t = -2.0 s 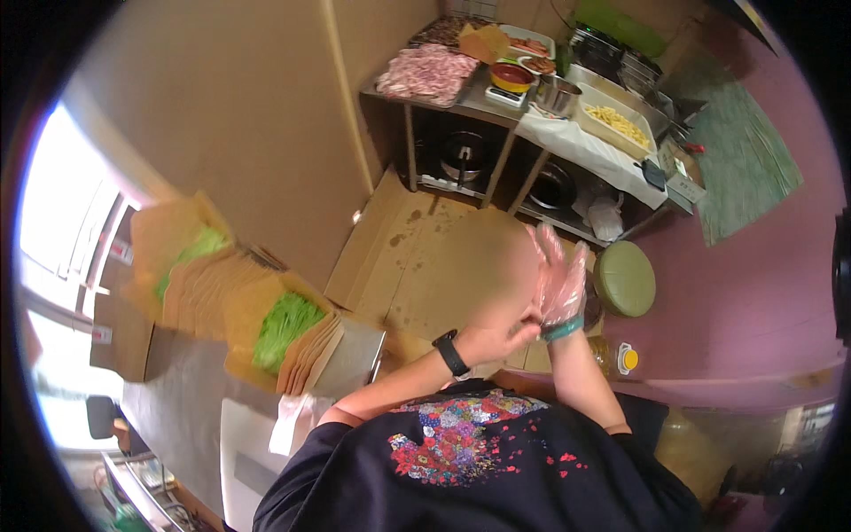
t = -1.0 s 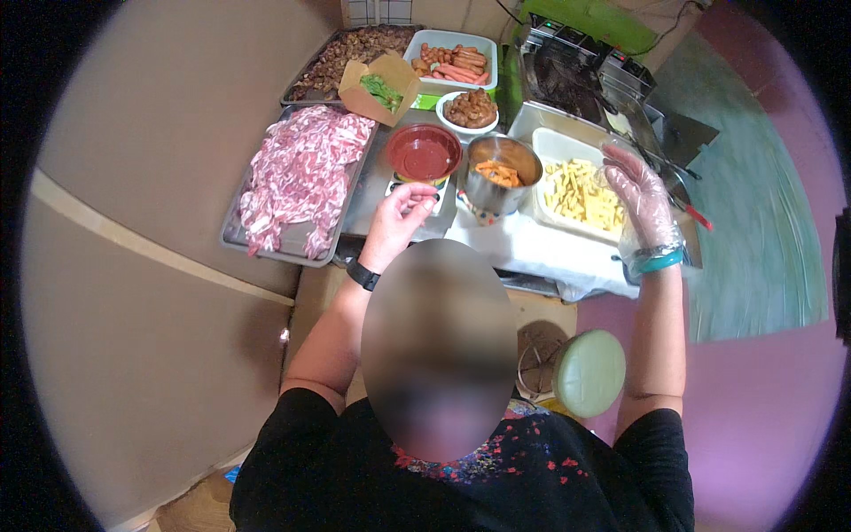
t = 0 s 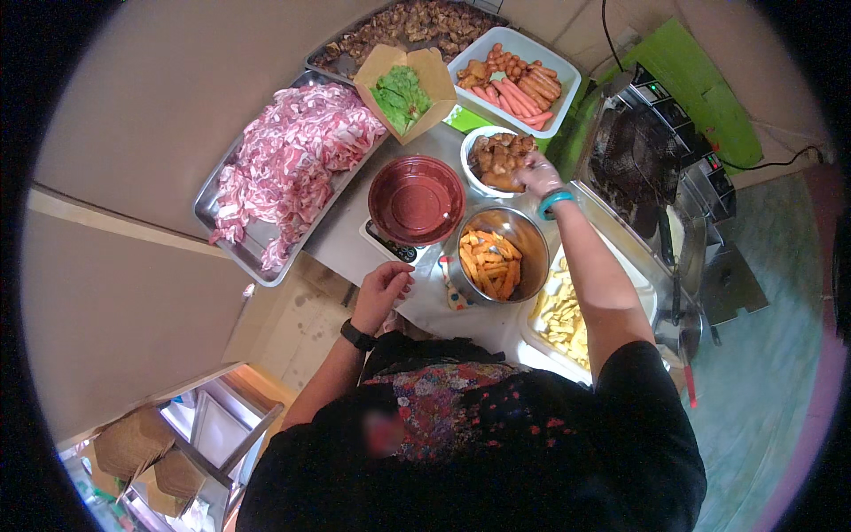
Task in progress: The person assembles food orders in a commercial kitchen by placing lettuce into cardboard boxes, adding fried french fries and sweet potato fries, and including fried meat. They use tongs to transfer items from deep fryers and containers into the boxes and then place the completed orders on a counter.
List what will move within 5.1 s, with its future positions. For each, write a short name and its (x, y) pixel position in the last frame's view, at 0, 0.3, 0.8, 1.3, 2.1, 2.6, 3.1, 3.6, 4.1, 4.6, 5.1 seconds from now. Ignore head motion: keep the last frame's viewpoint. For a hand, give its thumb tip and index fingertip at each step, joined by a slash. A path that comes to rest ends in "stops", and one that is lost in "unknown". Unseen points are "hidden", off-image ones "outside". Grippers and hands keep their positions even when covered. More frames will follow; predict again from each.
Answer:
brown marinated meat pieces: (509, 156) (550, 131) (509, 163) (507, 156) (674, 149) (641, 168) (641, 168) (641, 168) hidden hidden hidden
wire fryer basket with black handle: (634, 154) (634, 154) (634, 154) (634, 154) (634, 154) (634, 154) (645, 151) (621, 168) stops
left hand: (406, 276)/(413, 272) (418, 282)/(425, 279) (438, 292)/(441, 288) (435, 298)/(441, 289) (435, 298)/(438, 291) (431, 298)/(434, 292) (430, 297)/(436, 289) (430, 297)/(434, 288) (431, 298)/(436, 290) stops
right hand: (515, 173)/(525, 163) (571, 140)/(574, 130) (524, 172)/(528, 161) (517, 155)/(517, 144) (683, 142)/(687, 145) (681, 186)/(681, 183) (664, 239)/(660, 233) (630, 239)/(628, 240) (558, 306)/(568, 262) (546, 303)/(550, 267) (542, 305)/(542, 274)

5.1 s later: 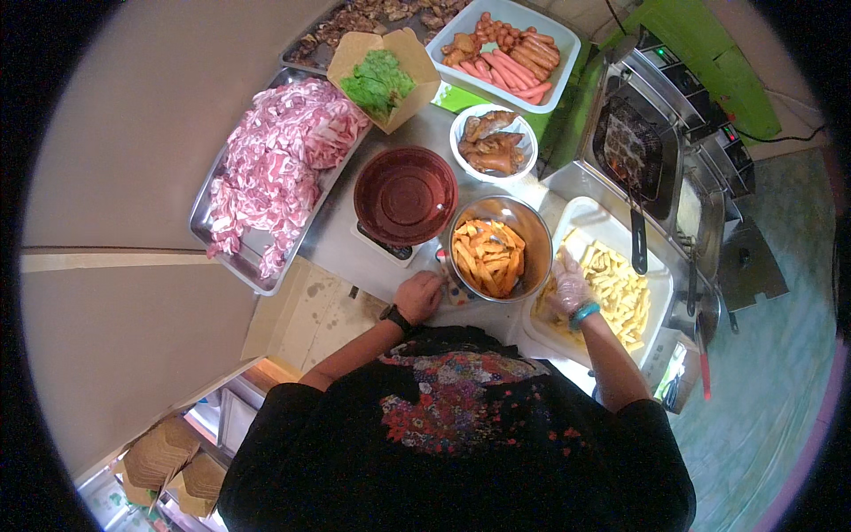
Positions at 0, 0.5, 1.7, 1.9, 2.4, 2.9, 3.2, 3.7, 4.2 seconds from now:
handful of pale french fries: (558, 286) (552, 293) (679, 273) (680, 201) (617, 155) hidden hidden hidden hidden
small handful of pale french fries: hidden hidden hidden hidden hidden (571, 246) (569, 240) (577, 245) (596, 251)
right hand: (553, 292)/(551, 258) (540, 295)/(544, 270) (674, 268)/(678, 253) (681, 188)/(679, 184) (660, 207)/(659, 212) (580, 259)/(585, 247) (561, 247)/(569, 224) (572, 245)/(571, 237) (594, 249)/(594, 249)

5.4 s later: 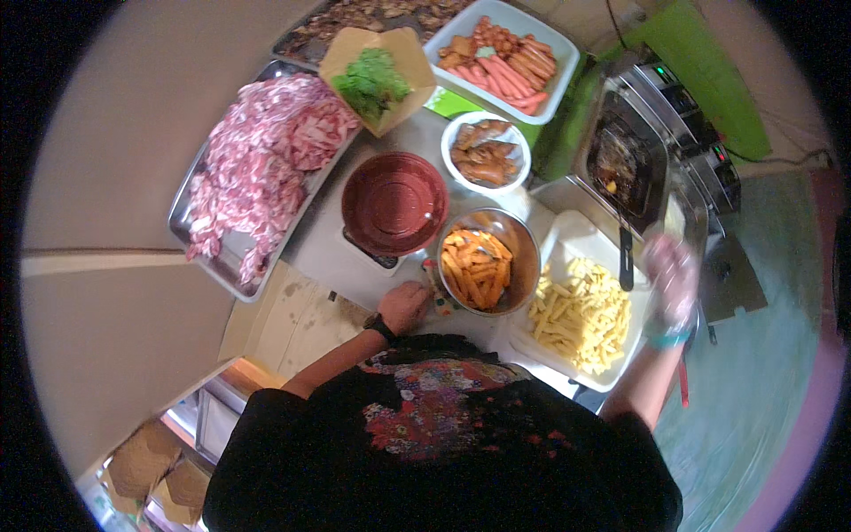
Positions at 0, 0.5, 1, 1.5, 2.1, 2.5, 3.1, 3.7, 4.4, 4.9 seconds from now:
cardboard takeout box with lettuce: (376, 81) (376, 81) (385, 76) (453, 109) (558, 314) (494, 495) (411, 499) (368, 490) (344, 522) hidden
left hand: (424, 304)/(427, 295) (408, 293)/(406, 280) (373, 108)/(355, 99) (383, 149)/(381, 113) (472, 319)/(492, 287) (485, 460)/(512, 459) (452, 482)/(455, 506) (437, 509)/(419, 517) outside unknown
right hand: (650, 245)/(647, 235) (572, 260)/(572, 244) (527, 250)/(524, 237) (527, 238)/(533, 211) (556, 437)/(564, 423) (446, 525)/(445, 528) (379, 486)/(380, 477) (357, 470)/(345, 461) (321, 432)/(285, 424) (321, 396)/(283, 392)

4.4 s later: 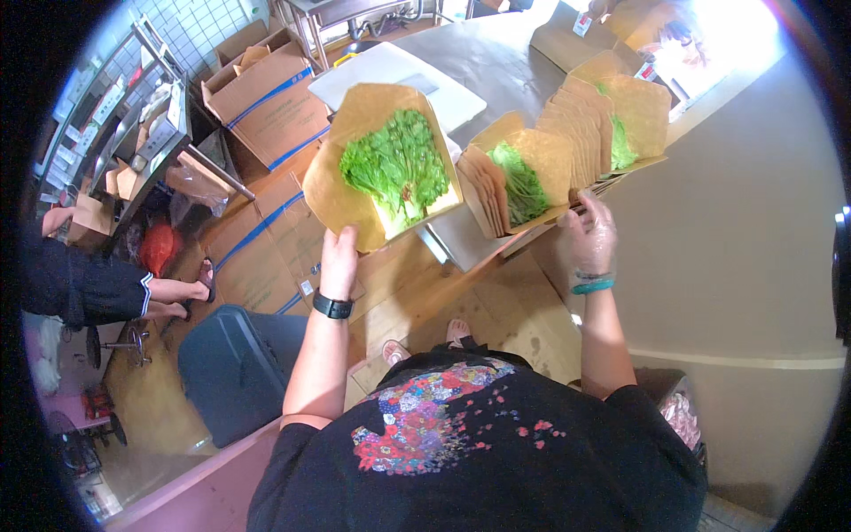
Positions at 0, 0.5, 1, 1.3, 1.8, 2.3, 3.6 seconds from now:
cardboard takeout box with lettuce: (386, 166) (631, 43) (619, 105) stops
cardboard takeout box with lettuce: (523, 177) (523, 177) (523, 177) (523, 170) (523, 158) (511, 167) (268, 209)
left hand: (348, 224)/(356, 212) (625, 46)/(612, 47) (597, 140)/(583, 101) (529, 226)/(534, 206) (532, 258)/(538, 234) (517, 272)/(449, 202) (260, 254)/(258, 247)
right hand: (571, 214)/(584, 195) (562, 227)/(572, 205) (578, 229)/(593, 200) (558, 215)/(556, 202) (563, 181)/(559, 172) (557, 267)/(554, 250) (453, 201)/(452, 175)

